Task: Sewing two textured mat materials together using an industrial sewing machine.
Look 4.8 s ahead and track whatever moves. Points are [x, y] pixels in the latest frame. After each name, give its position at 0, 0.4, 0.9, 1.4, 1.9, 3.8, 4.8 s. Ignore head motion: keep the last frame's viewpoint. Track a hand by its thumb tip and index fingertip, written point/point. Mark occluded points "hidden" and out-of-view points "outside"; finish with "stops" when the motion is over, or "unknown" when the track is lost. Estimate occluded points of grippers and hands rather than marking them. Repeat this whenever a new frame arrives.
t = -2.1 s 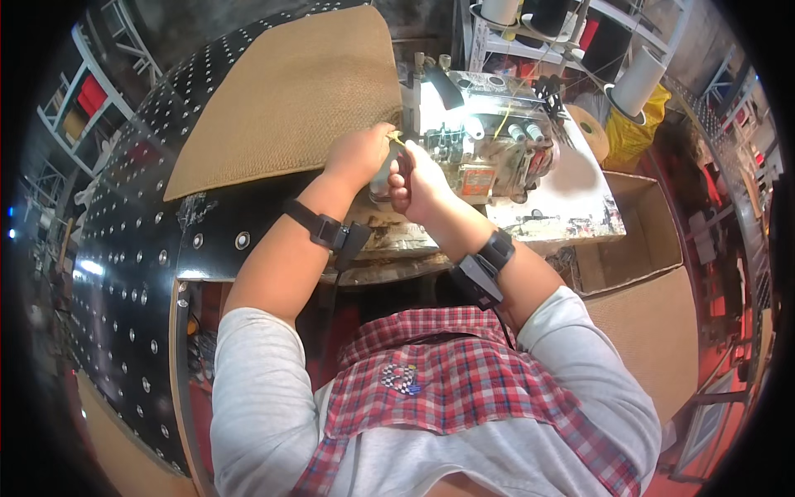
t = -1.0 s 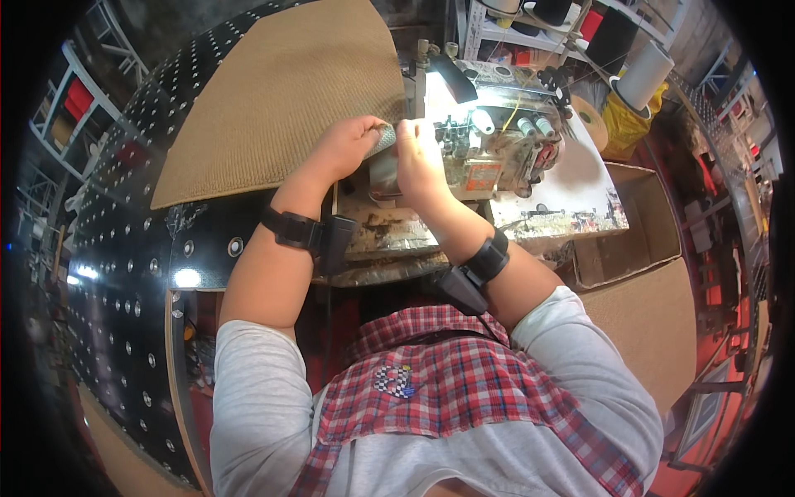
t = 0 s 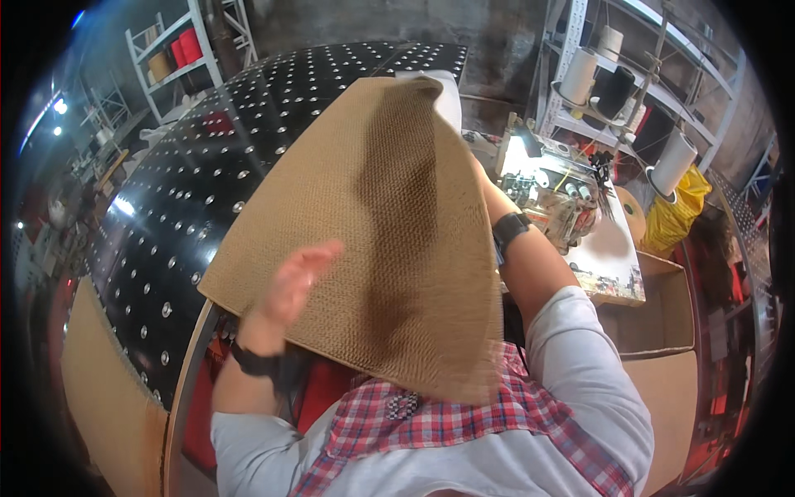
tan woven mat with white backing: [360, 236] [328, 214] [385, 188] [453, 136] [457, 205] [626, 317] [626, 317]
tan woven mat with white backing: [109, 391] [109, 391] [109, 391] hidden hidden [147, 306] [252, 256]
small dark thread snips: [422, 166] [416, 140] [499, 111] [580, 90] [547, 209] [422, 173] [434, 184]
left hand: [313, 279]/[330, 254] [239, 229]/[241, 228] [303, 261]/[290, 131] [345, 207]/[344, 189] [344, 261]/[343, 248] [201, 145]/[207, 146] [154, 395]/[165, 387]
right hand: [445, 149]/[446, 153] [428, 148]/[425, 144] outside [574, 91]/[579, 76] [545, 215]/[549, 204] [414, 183]/[415, 172] [417, 183]/[410, 180]

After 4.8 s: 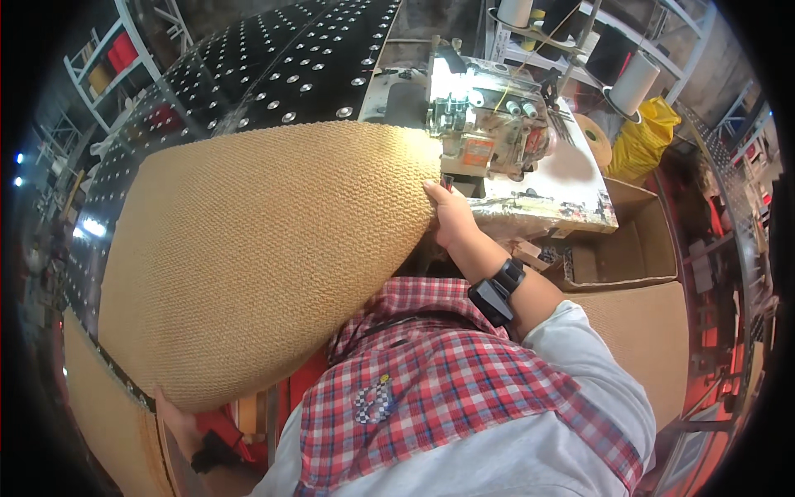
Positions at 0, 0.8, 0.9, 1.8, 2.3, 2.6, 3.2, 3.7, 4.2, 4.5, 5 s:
tan woven mat with white backing: [261, 248] [261, 211] [258, 208] [263, 190] [263, 148] [261, 121] [247, 129] [266, 209] [267, 184] [262, 192] [258, 191]
small dark thread snips: [446, 184] [420, 217] [417, 219] [417, 227] [422, 223] [424, 223] [410, 201] [426, 199] [424, 194] [422, 191] [420, 186]
left hand: [154, 385]/[165, 377] [153, 339]/[162, 328] [153, 333]/[162, 322] [255, 301]/[238, 271] [251, 209]/[236, 192] [258, 166]/[241, 145] [276, 165]/[256, 144] [239, 330]/[240, 308] [149, 246]/[143, 253] [152, 300]/[163, 281] [171, 355]/[177, 330]
right hand: [429, 181]/[422, 179] [403, 216]/[394, 217] [399, 219]/[392, 218] [399, 228]/[398, 231] [408, 221]/[411, 236] [411, 223]/[416, 238] [393, 200]/[390, 212] [408, 199]/[399, 202] [405, 177]/[397, 184] [403, 177]/[393, 185] [405, 185]/[394, 191]

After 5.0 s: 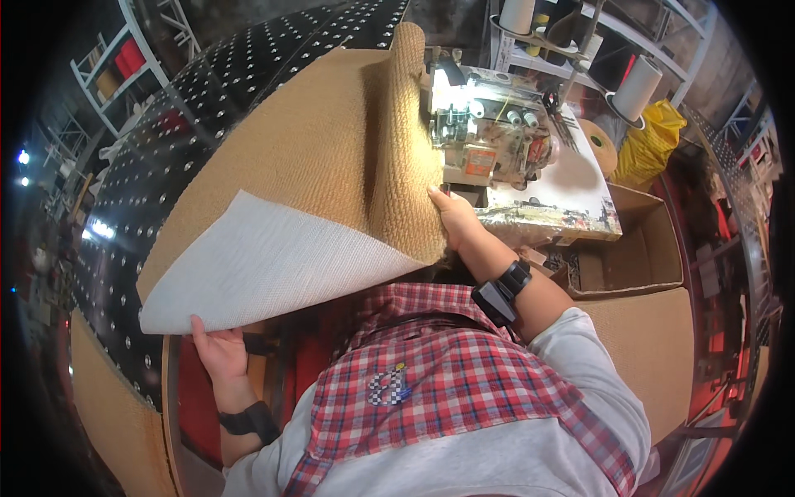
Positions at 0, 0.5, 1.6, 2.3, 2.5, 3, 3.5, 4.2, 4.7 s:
tan woven mat with white backing: [304, 174] [307, 160] [312, 187] [324, 147] [325, 133] [325, 107] [321, 105] [319, 162] [316, 152]
small dark thread snips: [445, 190] [439, 183] [438, 224] [443, 222] [444, 221] [446, 223] [443, 204] [447, 191] [444, 182]
left hand: [192, 316]/[201, 296] [223, 294]/[230, 270] [292, 336]/[293, 300] [320, 233]/[305, 208] [324, 206]/[308, 181] [337, 152]/[325, 132] [353, 150]/[342, 127] [197, 212]/[212, 206] [204, 198]/[212, 195]
right hand: [431, 188]/[421, 193] [426, 182]/[421, 191] [420, 233]/[419, 230] [430, 223]/[429, 235] [433, 219]/[432, 235] [437, 221]/[439, 238] [430, 202]/[428, 215] [432, 189]/[424, 193] [429, 179]/[421, 185]

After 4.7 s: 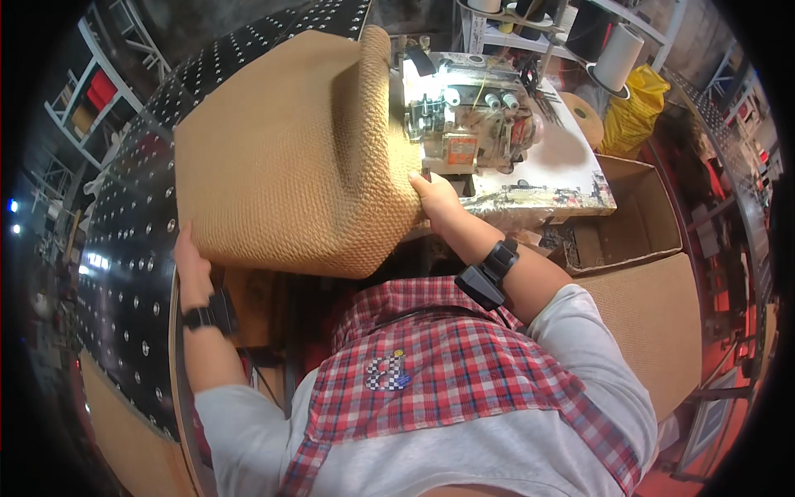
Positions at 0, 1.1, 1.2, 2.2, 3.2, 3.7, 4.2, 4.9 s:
tan woven mat with white backing: [292, 162] [283, 188] [285, 184] [271, 119] [286, 212] [298, 175] [281, 190] [289, 185]
small dark thread snips: [426, 175] [423, 211] [424, 210] [438, 213] [434, 192] [426, 179] [422, 186] [418, 197]
left hand: [188, 225]/[196, 220] [259, 280]/[252, 253] [263, 274]/[255, 249] [285, 146]/[269, 133] [202, 324]/[211, 305] [170, 244]/[161, 256] [166, 354]/[176, 336] [211, 362]/[213, 337]
right hand: [410, 175]/[403, 181] [409, 211]/[409, 214] [409, 211]/[410, 213] [425, 213]/[427, 227] [419, 194]/[412, 198] [413, 178]/[405, 184] [407, 184]/[397, 191] [400, 204]/[405, 210]

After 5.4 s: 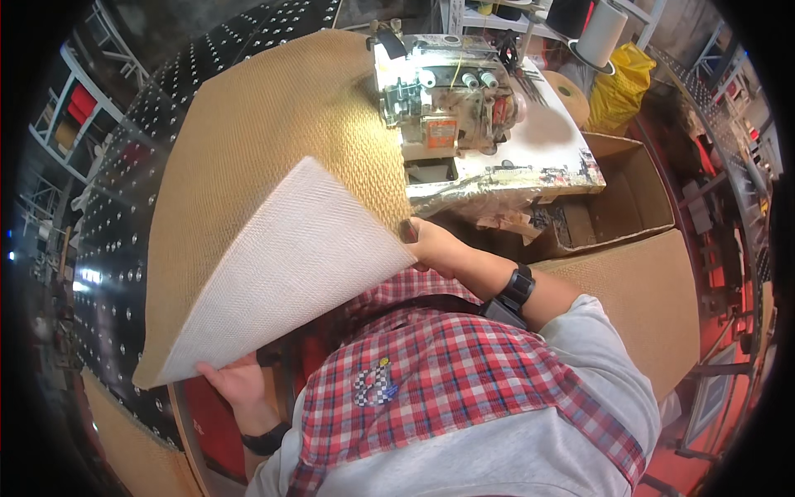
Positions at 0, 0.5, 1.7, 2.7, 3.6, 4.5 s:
tan woven mat with white backing: [267, 180] [287, 200] [289, 115] [276, 85] [271, 77] [273, 84]
small dark thread snips: [409, 230] [404, 233] [428, 189] [456, 163] [369, 108] [359, 111]
left hand: [194, 367]/[201, 324] [164, 329]/[177, 293] [198, 167]/[206, 159] [200, 129]/[196, 127] [353, 105]/[358, 95] [348, 104]/[356, 98]
right hand: [388, 248]/[394, 237] [386, 246]/[386, 243] [413, 189]/[413, 202] [450, 167]/[451, 175] [376, 102]/[363, 123] [364, 105]/[354, 119]

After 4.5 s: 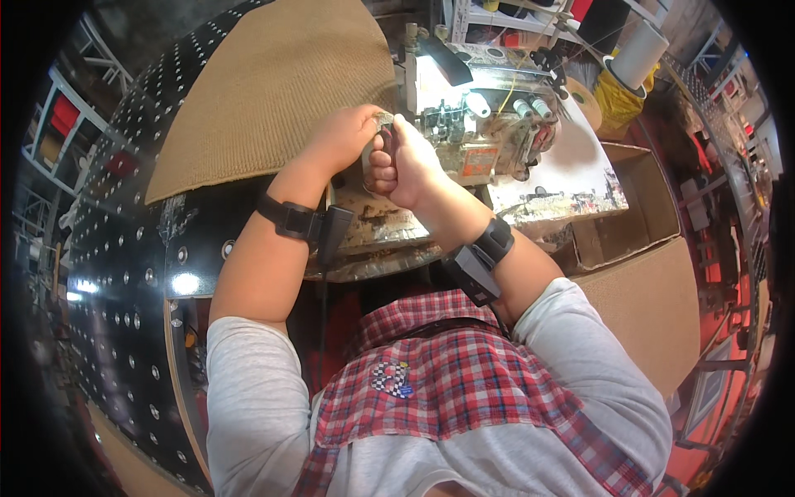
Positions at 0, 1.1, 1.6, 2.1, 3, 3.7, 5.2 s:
tan woven mat with white backing: [280, 97] [191, 326] [183, 344] [594, 399] [640, 343] [609, 314] [662, 353]
tan woven mat with white backing: [143, 472] [143, 472] [143, 472] [143, 472] hidden hidden [158, 402]
small dark thread snips: [389, 134] [350, 97] [305, 103] [529, 284] [634, 395] [639, 388] [399, 235]
left hand: [374, 123]/[381, 115] [241, 372]/[235, 320] [135, 320]/[136, 298] unknown
right hand: [394, 126]/[385, 144] [326, 108]/[343, 112] [319, 111]/[318, 97] unknown

